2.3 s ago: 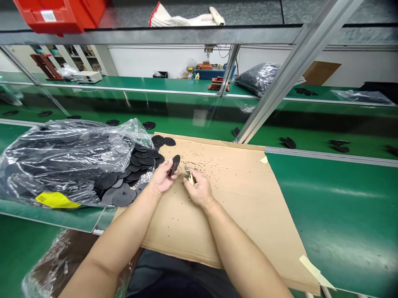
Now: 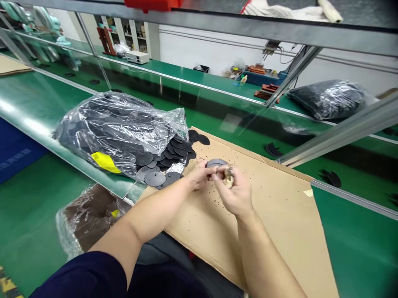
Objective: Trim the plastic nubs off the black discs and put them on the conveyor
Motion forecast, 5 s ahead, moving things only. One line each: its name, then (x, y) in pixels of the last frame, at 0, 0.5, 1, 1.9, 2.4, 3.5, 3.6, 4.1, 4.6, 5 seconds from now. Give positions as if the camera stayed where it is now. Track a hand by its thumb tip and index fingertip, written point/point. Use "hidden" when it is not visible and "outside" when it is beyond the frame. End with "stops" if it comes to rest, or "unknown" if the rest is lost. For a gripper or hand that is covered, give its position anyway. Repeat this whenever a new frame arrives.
cream-handled cutting pliers: (228, 178) (160, 171) (224, 172) (235, 179) (239, 178) (235, 183) (234, 183) (232, 184) (240, 182) (240, 181)
black curved plastic disc part: (216, 164) hidden hidden (214, 166) (217, 170) (220, 170) (221, 171) (222, 173) (218, 176) (219, 177)
flat round black disc: hidden (154, 179) (212, 163) (225, 170) (226, 173) (222, 171) (223, 171) (223, 173) (222, 177) (222, 178)
right hand: (215, 176)/(216, 172) (168, 178)/(165, 174) (214, 169)/(211, 163) (225, 176)/(225, 174) (228, 175)/(225, 172) (226, 178)/(224, 172) (226, 179)/(224, 173) (225, 179)/(222, 175) (230, 179)/(229, 174) (230, 179)/(230, 175)

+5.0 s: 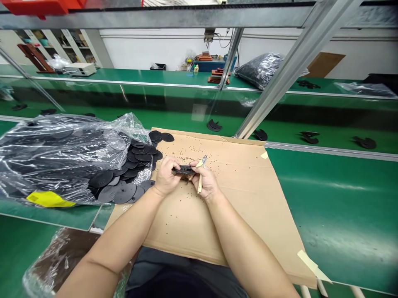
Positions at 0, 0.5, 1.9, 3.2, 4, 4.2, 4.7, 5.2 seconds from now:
cream-handled cutting pliers: (201, 167) (201, 168) (198, 169) (198, 170) (209, 165) (210, 164) (212, 164) (202, 168)
black curved plastic disc part: (183, 170) (187, 173) (178, 171) (170, 165) (164, 126) (158, 125) (144, 122) (144, 122)
black curved plastic disc part: (214, 126) (214, 126) (214, 126) (214, 126) (214, 126) (214, 126) (210, 119) (206, 125)
flat round black disc: (185, 170) (188, 173) (182, 171) (172, 165) (167, 124) hidden hidden hidden
left hand: (180, 171)/(178, 171) (182, 174)/(183, 174) (176, 171)/(180, 169) (172, 168)/(170, 164) (168, 127)/(167, 122) (168, 121)/(162, 112) (204, 125)/(197, 116) (195, 127)/(192, 126)
right hand: (192, 168)/(192, 164) (193, 169)/(195, 165) (189, 170)/(190, 164) (189, 172)/(186, 166) (201, 161)/(202, 158) (201, 161)/(202, 158) (203, 161)/(202, 159) (192, 166)/(197, 159)

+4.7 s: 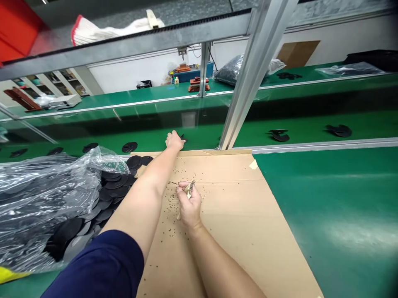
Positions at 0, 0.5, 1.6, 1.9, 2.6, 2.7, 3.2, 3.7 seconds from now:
cream-handled cutting pliers: (190, 190) (180, 196) (163, 201) (164, 199) (170, 197) (166, 200) (159, 208) (160, 206)
black curved plastic disc part: (180, 139) (144, 170) (97, 224) (100, 223) (102, 223) (104, 225) (110, 230) (117, 230)
left hand: (185, 140)/(176, 132) (166, 151)/(164, 149) (145, 192)/(141, 193) (145, 192)/(141, 193) (142, 188)/(141, 182) (143, 187)/(142, 182) (147, 190)/(149, 187) (148, 190)/(149, 187)
right hand: (178, 188)/(179, 186) (167, 196)/(174, 185) (160, 205)/(160, 189) (169, 203)/(162, 188) (169, 203)/(165, 187) (166, 207)/(162, 190) (164, 214)/(156, 196) (168, 213)/(158, 199)

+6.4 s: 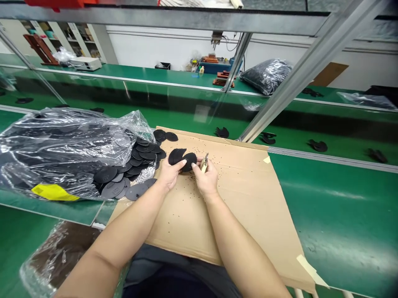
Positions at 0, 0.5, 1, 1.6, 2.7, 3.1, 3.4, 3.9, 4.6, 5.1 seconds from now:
cream-handled cutting pliers: (205, 164) (204, 164) (204, 164) (204, 165) (203, 169) (206, 166) (205, 165) (210, 165) (198, 168) (188, 170)
black curved plastic disc part: (177, 156) (180, 158) (182, 160) (184, 162) (180, 160) (168, 118) (155, 120) stops
black curved plastic disc part: (222, 132) (222, 132) (222, 132) (222, 132) (222, 132) (222, 132) (222, 132) (225, 124) (176, 160) (170, 162)
left hand: (187, 160)/(180, 151) (190, 164)/(185, 155) (190, 163)/(185, 156) (191, 166)/(189, 160) (185, 159)/(182, 152) (173, 123)/(173, 115) (198, 124)/(192, 118) (214, 127)/(210, 116) (179, 158)/(174, 152) (175, 160)/(175, 150)
right hand: (193, 163)/(195, 159) (195, 164)/(196, 158) (194, 164)/(196, 161) (191, 165)/(194, 165) (197, 165)/(197, 162) (200, 161)/(200, 160) (201, 160)/(201, 160) (202, 160)/(207, 158) (191, 167)/(195, 155) (185, 173)/(185, 162)

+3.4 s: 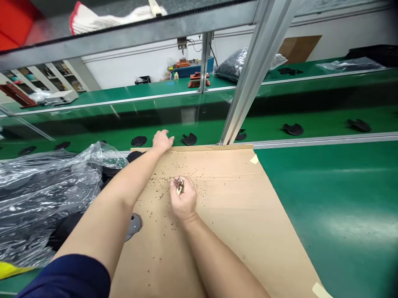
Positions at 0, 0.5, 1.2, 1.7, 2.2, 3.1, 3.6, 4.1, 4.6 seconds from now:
cream-handled cutting pliers: (180, 186) (185, 184) (170, 193) (161, 198) (163, 197) (171, 193) (167, 195) (161, 202) (160, 202)
black curved plastic disc part: (189, 139) (190, 136) (129, 200) (124, 203) (126, 203) (129, 197) (131, 200) (132, 205) (135, 206)
left hand: (173, 136)/(167, 131) (188, 136)/(181, 127) (148, 187)/(145, 178) (144, 189)/(145, 175) (145, 189)/(146, 176) (144, 185)/(143, 179) (145, 184)/(143, 181) (147, 184)/(150, 182) (150, 186)/(152, 183)
right hand: (174, 182)/(174, 181) (176, 182)/(181, 177) (162, 194)/(165, 179) (158, 201)/(156, 189) (167, 200)/(159, 189) (167, 196)/(165, 184) (163, 200)/(161, 188) (160, 206)/(156, 194) (162, 207)/(157, 195)

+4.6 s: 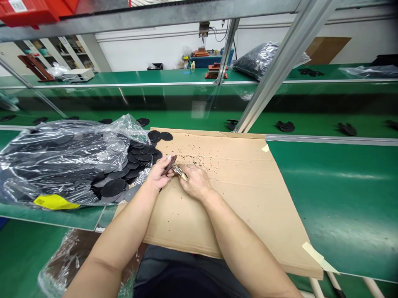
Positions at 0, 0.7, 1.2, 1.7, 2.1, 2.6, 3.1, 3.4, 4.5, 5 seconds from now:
cream-handled cutting pliers: (180, 172) (182, 171) (201, 163) (126, 191) (130, 190) (177, 160) (199, 165) (194, 163) stops
black curved plastic disc part: (170, 164) (172, 164) (173, 155) (179, 157) (184, 159) (172, 158) (175, 155) (173, 156) (175, 159) (178, 161)
flat round black disc: hidden hidden hidden hidden hidden (163, 158) (185, 163) (181, 160) (183, 160) (183, 162)
right hand: (182, 176)/(177, 167) (185, 176)/(179, 168) (200, 156)/(187, 157) (135, 192)/(128, 192) (138, 197)/(136, 195) (164, 165)/(164, 161) (190, 165)/(188, 162) (185, 160)/(186, 162) (185, 161)/(187, 161) (184, 163)/(185, 163)

